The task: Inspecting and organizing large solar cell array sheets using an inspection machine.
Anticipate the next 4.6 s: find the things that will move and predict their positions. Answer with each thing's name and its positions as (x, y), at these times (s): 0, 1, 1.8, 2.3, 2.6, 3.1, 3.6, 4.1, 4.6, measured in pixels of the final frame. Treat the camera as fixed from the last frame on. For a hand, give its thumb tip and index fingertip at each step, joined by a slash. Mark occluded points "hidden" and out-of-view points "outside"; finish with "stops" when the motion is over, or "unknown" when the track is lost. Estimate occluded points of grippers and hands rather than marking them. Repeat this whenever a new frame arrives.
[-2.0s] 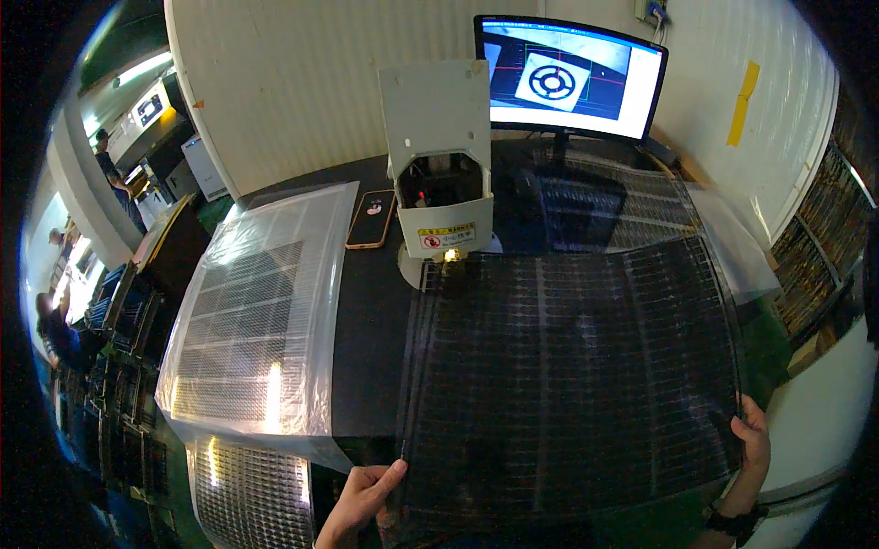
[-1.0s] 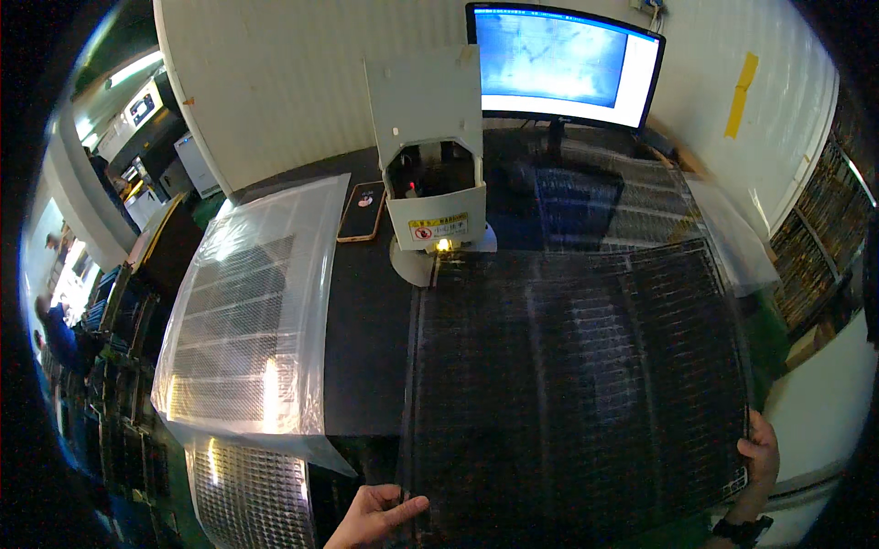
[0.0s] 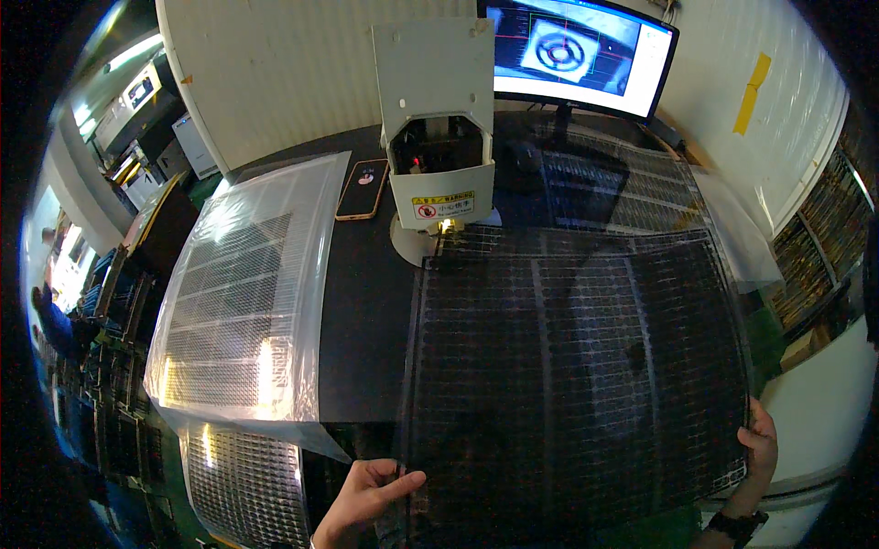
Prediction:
black solar cell array sheets: (584, 377) (583, 367) (666, 381) (546, 466) (271, 338) (285, 419) (321, 407) (332, 399) (343, 392)
left hand: (419, 476)/(416, 489) (425, 472)/(420, 456) (423, 490)/(348, 402) (371, 493)/(370, 469) (231, 438)/(236, 428) (237, 486)/(240, 476) (251, 497)/(256, 484) (234, 504)/(239, 489) (238, 502)/(236, 487)
right hand: (742, 435)/(739, 390) (747, 422)/(751, 389) (839, 347)/(841, 332) unknown

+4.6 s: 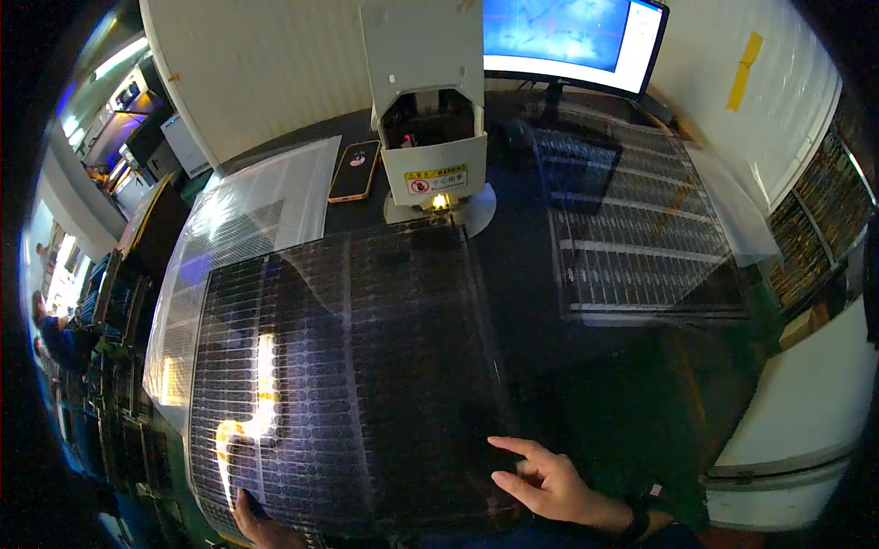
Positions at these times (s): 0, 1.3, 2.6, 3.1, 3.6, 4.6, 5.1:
black solar cell array sheets: (341, 377) (350, 357) (354, 375) (362, 378) (365, 369) stops
left hand: (242, 499)/(239, 483) (248, 482)/(252, 471) (241, 481)/(245, 468) (240, 488)/(243, 479) (248, 489)/(249, 476) (258, 484)/(248, 471) (258, 483)/(249, 468)
right hand: (495, 482)/(493, 439) (511, 448)/(512, 407) (528, 485)/(518, 420) (519, 469)/(519, 455) (523, 461)/(519, 444) (523, 454)/(521, 434) (523, 450)/(525, 431)

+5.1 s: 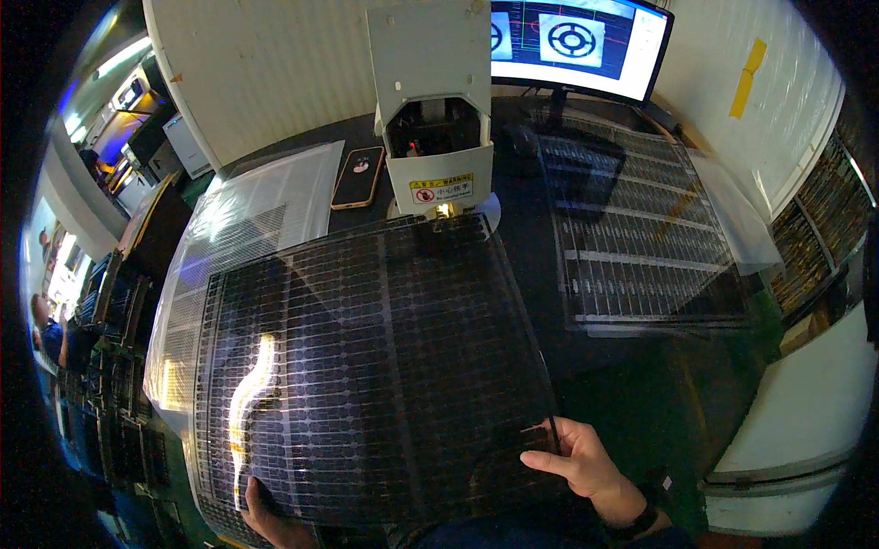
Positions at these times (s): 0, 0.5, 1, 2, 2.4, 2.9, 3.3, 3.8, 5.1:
black solar cell array sheets: (368, 371) (369, 370) (326, 416) (579, 388) (588, 371) (584, 353) stops
left hand: (259, 488)/(249, 473) (252, 485)/(252, 472) (234, 506)/(228, 494) (403, 520)/(395, 529) (413, 511)/(405, 526) (405, 485)/(398, 494) (403, 476)/(398, 488) stops
right hand: (526, 459)/(527, 440) (526, 460)/(527, 440) (497, 455)/(485, 436) (735, 415)/(737, 373) (741, 411)/(744, 369) (741, 398)/(740, 360) (741, 397)/(742, 358) (744, 391)/(739, 354) (743, 389)/(739, 354)

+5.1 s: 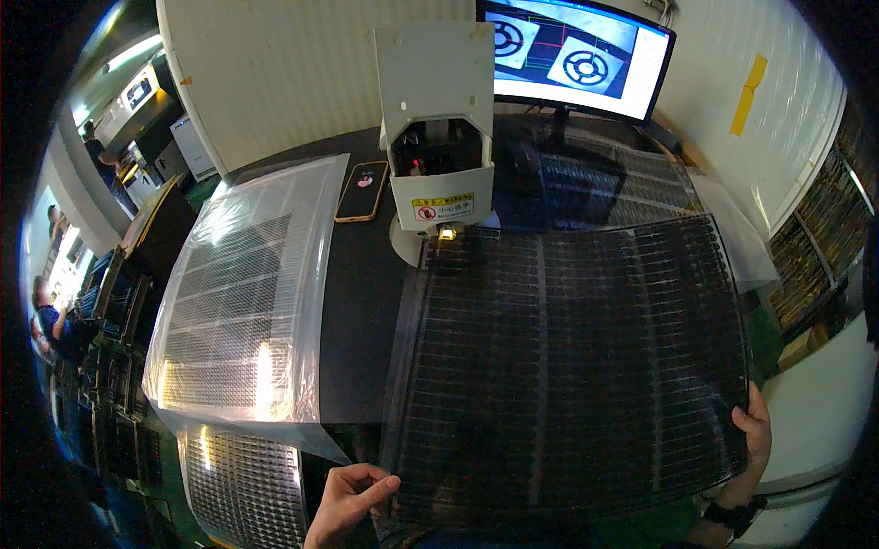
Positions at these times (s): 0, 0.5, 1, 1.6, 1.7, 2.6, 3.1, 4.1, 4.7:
black solar cell array sheets: (577, 366) (591, 390) (588, 387) (575, 378) (574, 377) (572, 370) (571, 369) (583, 382) (580, 375)
left hand: (396, 482)/(392, 491) (410, 493)/(394, 516) (416, 507)/(406, 501) (408, 491)/(395, 487) (405, 488)/(392, 484) (401, 475)/(393, 466) (400, 474)/(391, 464) (406, 496)/(402, 481) (407, 485)/(401, 469)
right hand: (736, 406)/(733, 371) (741, 436)/(740, 398) (739, 443)/(741, 392) (736, 429)/(738, 377) (736, 427)/(737, 375) (735, 420)/(735, 368) (733, 415)/(731, 363) (741, 433)/(744, 379) (740, 425)/(740, 373)

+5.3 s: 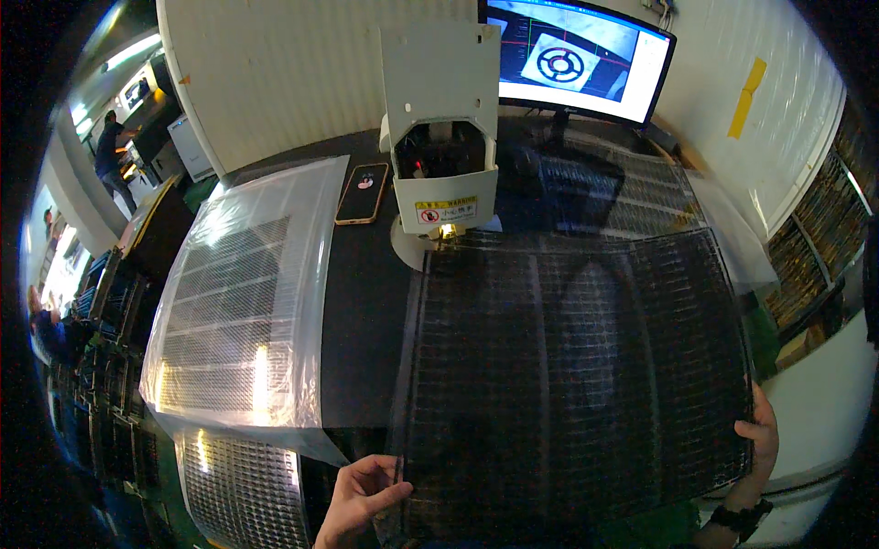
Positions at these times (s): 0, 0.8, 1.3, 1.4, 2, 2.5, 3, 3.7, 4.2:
black solar cell array sheets: (584, 377) (565, 408) (538, 389) (532, 371) (513, 309) (509, 310) (443, 224) (420, 214) (423, 158)
left hand: (409, 486)/(402, 468) (404, 457)/(403, 449) (372, 468)/(366, 449) (361, 466)/(353, 445) (319, 457)/(309, 434) (291, 462)/(296, 485) (213, 416)/(236, 451) (204, 422)/(213, 413) (185, 414)/(189, 395)
right hand: (740, 425)/(740, 371) (725, 438)/(723, 387) (699, 427)/(699, 382) (695, 424)/(700, 377) (689, 390)/(699, 344) (686, 385)/(695, 341) (674, 330)/(697, 278) (643, 321)/(664, 285) (647, 320)/(654, 306)

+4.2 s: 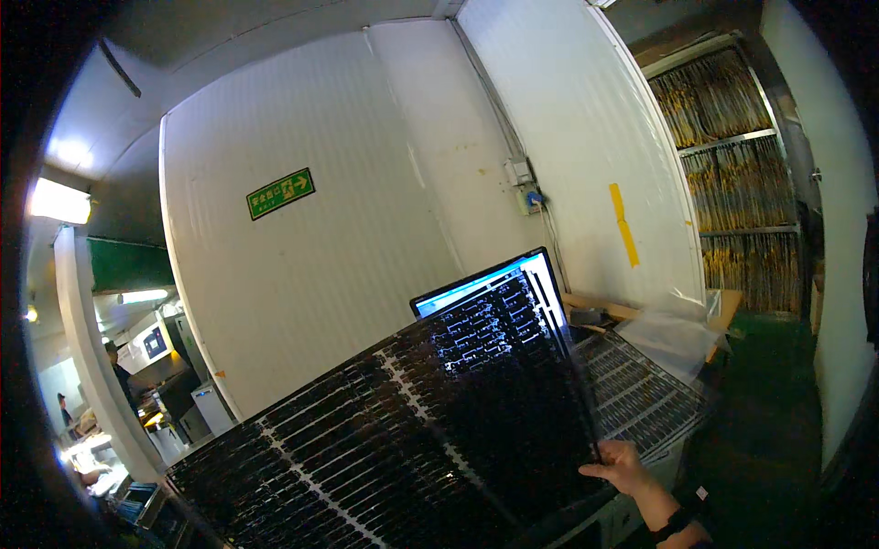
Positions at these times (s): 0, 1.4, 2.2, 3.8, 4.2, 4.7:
black solar cell array sheets: (405, 453) (392, 438) (419, 454) (428, 466) (417, 484) (530, 415)
right hand: (583, 470)/(586, 459) (577, 464)/(584, 457) (569, 448)/(579, 424) (575, 442)/(577, 421) unknown

